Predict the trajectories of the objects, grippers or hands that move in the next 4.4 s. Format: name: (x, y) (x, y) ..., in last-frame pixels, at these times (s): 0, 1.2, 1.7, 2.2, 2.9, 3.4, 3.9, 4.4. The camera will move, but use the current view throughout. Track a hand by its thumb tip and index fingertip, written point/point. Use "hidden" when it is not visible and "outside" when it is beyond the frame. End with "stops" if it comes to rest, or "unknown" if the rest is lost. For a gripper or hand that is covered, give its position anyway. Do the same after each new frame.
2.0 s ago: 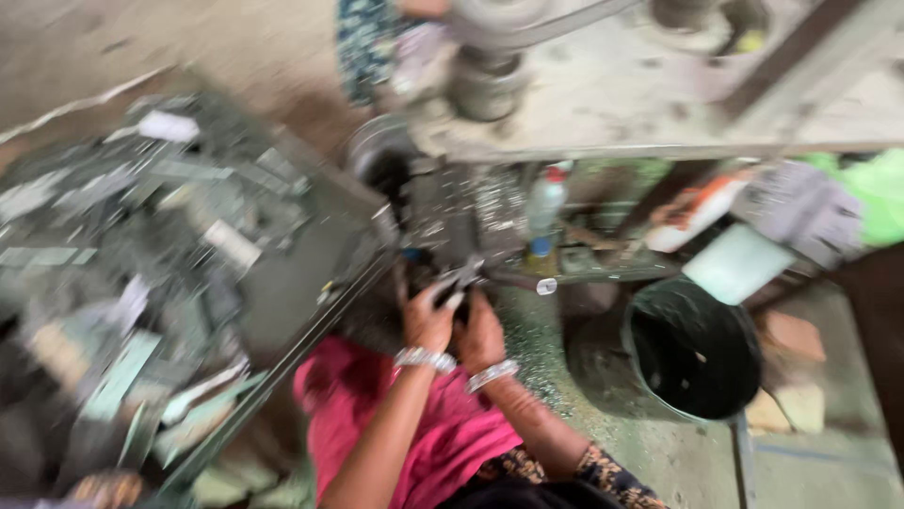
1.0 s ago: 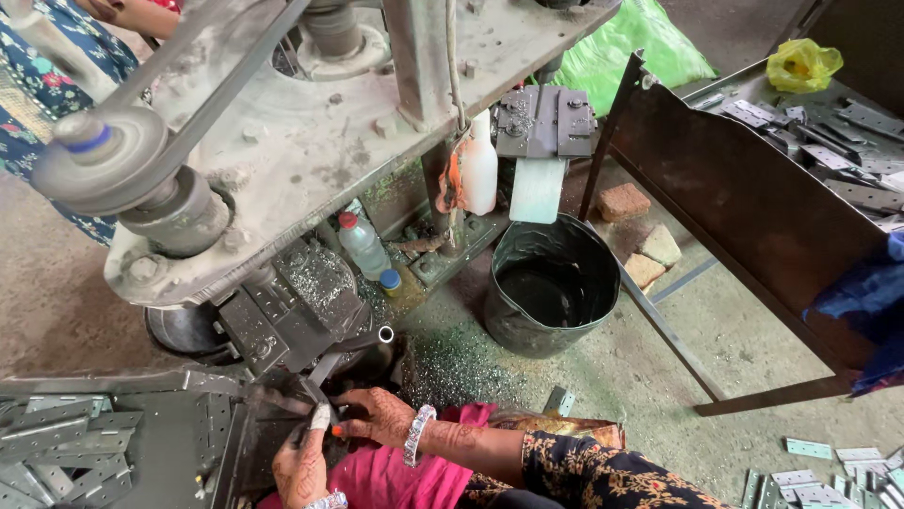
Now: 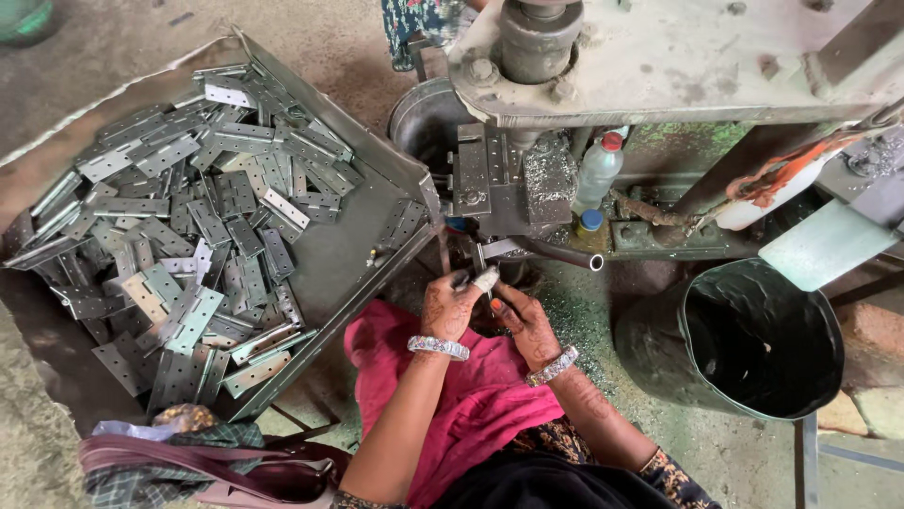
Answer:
bent metal machine lever: (554, 253) (544, 268) (547, 303) (547, 300) (547, 276) (542, 269) (541, 263) (539, 259)
steel hinge: (479, 264) (494, 188) (497, 184) (496, 179) (508, 187) (507, 187) (511, 180) (504, 167)
left hand: (491, 274)/(483, 278) (519, 218)/(499, 208) (510, 213)/(501, 203) (502, 200)/(498, 187) (495, 242)/(507, 214) (521, 240)/(501, 206) (521, 229)/(499, 200) (505, 196)/(501, 174)
right hand: (497, 303)/(493, 284) (562, 289)/(568, 285) (548, 319)/(566, 318) (546, 317)/(564, 315) (562, 264)/(572, 254) (562, 256)/(570, 247) (559, 245)/(567, 237) (560, 248)/(567, 241)

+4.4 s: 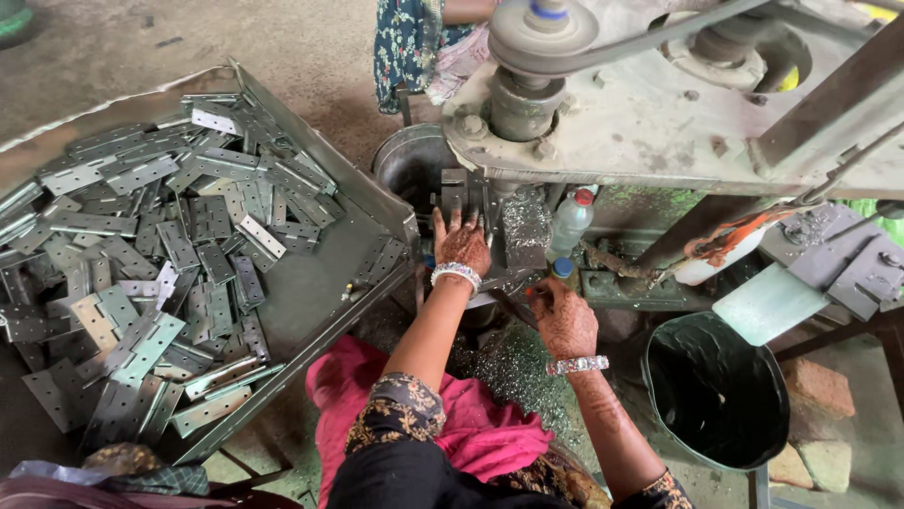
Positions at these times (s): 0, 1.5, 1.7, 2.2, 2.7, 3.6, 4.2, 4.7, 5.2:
bent metal machine lever: (514, 305) (490, 311) (492, 311) (511, 309) (512, 304) (512, 298) (509, 300) stops
steel hinge: (483, 215) (473, 236) (474, 225) (477, 231) (480, 225) (481, 213) (484, 232) (485, 232) (482, 223)
left hand: (483, 242)/(480, 221) (470, 261)/(465, 233) (457, 245)/(467, 218) (469, 279)/(464, 253) (466, 236)/(472, 218) (469, 212)/(470, 199) (462, 256)/(469, 240) (490, 266)/(471, 248) (477, 244)/(475, 242)
right hand: (534, 296)/(540, 289) (502, 304)/(514, 303) (504, 307)/(519, 291) (517, 303)/(528, 298) (520, 305)/(532, 291) stops

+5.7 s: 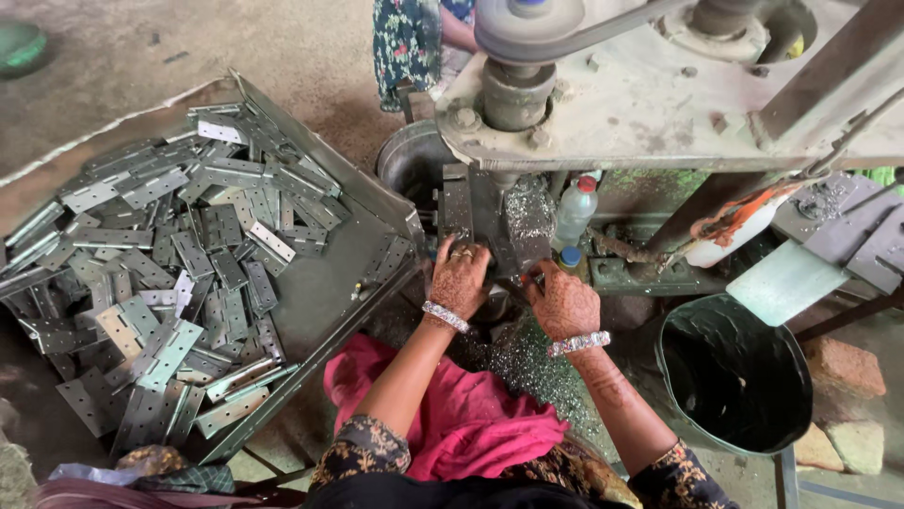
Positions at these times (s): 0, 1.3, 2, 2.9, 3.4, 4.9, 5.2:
bent metal machine lever: (517, 291) (528, 306) (529, 335) (529, 334) (517, 294) (527, 314) (532, 336)
steel hinge: (487, 233) (488, 224) (489, 224) (485, 191) (485, 191) hidden hidden
steel hinge: (387, 260) (387, 260) (387, 260) (387, 260) (392, 248) (487, 212) (487, 220)
left hand: (488, 283)/(484, 252) (496, 252)/(487, 241) (491, 245)/(488, 228) (481, 243)/(475, 227) (390, 252)/(365, 239) (498, 244)/(488, 231) (492, 244)/(487, 231)
right hand: (525, 286)/(539, 270) (534, 321)/(550, 310) (531, 352)/(548, 350) (529, 353)/(545, 339) (535, 286)/(544, 264) (533, 337)/(552, 330) (527, 352)/(545, 349)

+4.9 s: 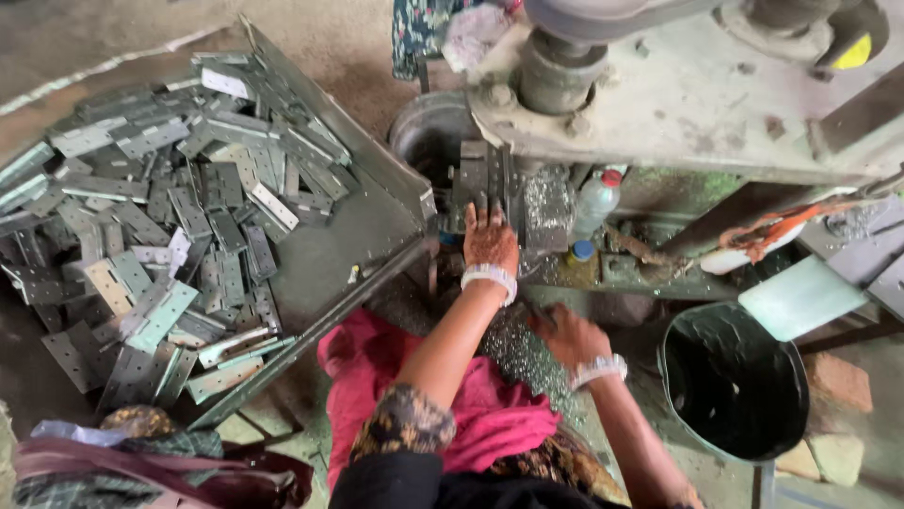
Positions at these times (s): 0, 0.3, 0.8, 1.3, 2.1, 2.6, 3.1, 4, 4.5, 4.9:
bent metal machine lever: (531, 307) (534, 330) (538, 315) (532, 308) (533, 297) (532, 298) (534, 299) (532, 296) (533, 331) (534, 334)
steel hinge: (501, 198) (501, 206) (502, 189) (505, 212) (504, 207) (507, 213) (510, 243) (508, 241) (505, 215) (505, 210)
left hand: (509, 232)/(500, 217) (503, 232)/(499, 217) (502, 213)/(498, 203) (515, 245)/(495, 219) (506, 227)/(496, 212) (506, 229)/(494, 209) (496, 282)/(494, 262) (499, 271)/(500, 255) (516, 241)/(502, 222) (513, 232)/(504, 214)
right hand: (535, 330)/(555, 325) (527, 345)/(545, 344) (537, 337)/(562, 319) (547, 307)/(564, 289) (549, 280)/(560, 275) (548, 285)/(560, 277) (546, 283)/(560, 272) (541, 289)/(554, 276) (531, 354)/(549, 351) (531, 348)/(548, 345)

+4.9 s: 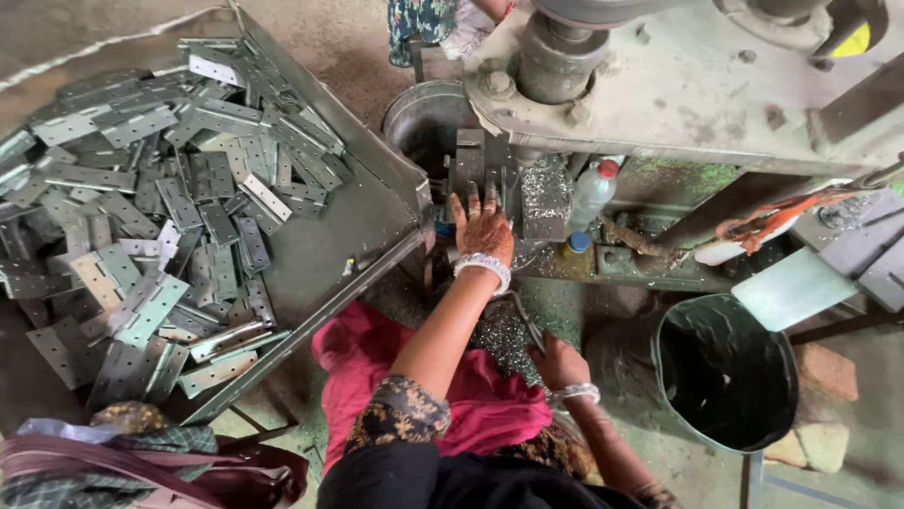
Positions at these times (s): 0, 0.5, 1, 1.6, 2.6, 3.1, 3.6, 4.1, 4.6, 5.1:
bent metal machine lever: (530, 325) (528, 321) (531, 320) (526, 271) (529, 300) (528, 303) (526, 300) (520, 296) (505, 287) (521, 298)
steel hinge: (501, 201) (501, 181) (502, 169) hidden hidden hidden hidden hidden hidden hidden
steel hinge: hidden hidden hidden hidden (351, 217) (347, 223) (374, 219) (407, 234) (487, 292) (490, 307)
left hand: (509, 223)/(500, 206) (498, 214)/(493, 192) (503, 214)/(496, 198) (346, 184)/(324, 173) (369, 233)/(368, 223) (338, 236)/(314, 228) (374, 226)/(373, 226) (407, 246)/(399, 225) (487, 301)/(475, 286) (475, 302)/(475, 289)
right hand: (527, 340)/(543, 336) (523, 340)/(536, 331) (525, 342)/(539, 334) (556, 267)/(560, 266) (542, 322)/(548, 318) (540, 321)/(545, 317) (538, 324)/(545, 317) (514, 315)/(530, 286) (490, 319)/(490, 289) (513, 317)/(505, 299)

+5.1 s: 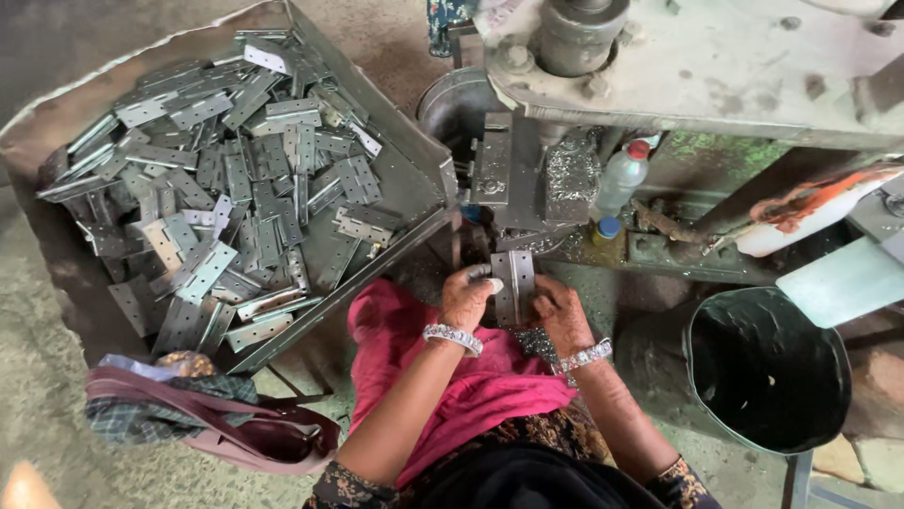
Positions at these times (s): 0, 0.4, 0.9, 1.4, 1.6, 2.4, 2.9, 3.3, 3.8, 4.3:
bent metal machine lever: (544, 279) (557, 288) (555, 316) (555, 312) (561, 293) (549, 279) (552, 272) (550, 258) stops
steel hinge: (513, 287) (527, 211) (524, 192) (527, 179) (525, 164) (525, 170) (528, 182) (527, 173) (526, 182) (531, 190)
left hand: (498, 281)/(499, 269) (523, 207)/(515, 187) (530, 215)/(520, 201) (527, 205)/(523, 180) (525, 201)/(520, 182) (526, 202)/(521, 178) (537, 192)/(522, 192) (538, 188)/(521, 172) (534, 204)/(519, 186) (505, 223)/(515, 193)
right hand: (536, 298)/(529, 280) (561, 313)/(578, 279) (554, 326)/(566, 324) (555, 326)/(573, 325) (554, 318)/(573, 315) (564, 294)/(581, 271) (567, 263)/(577, 250) (569, 258)/(575, 241) (564, 256)/(574, 241) (559, 259)/(573, 243)

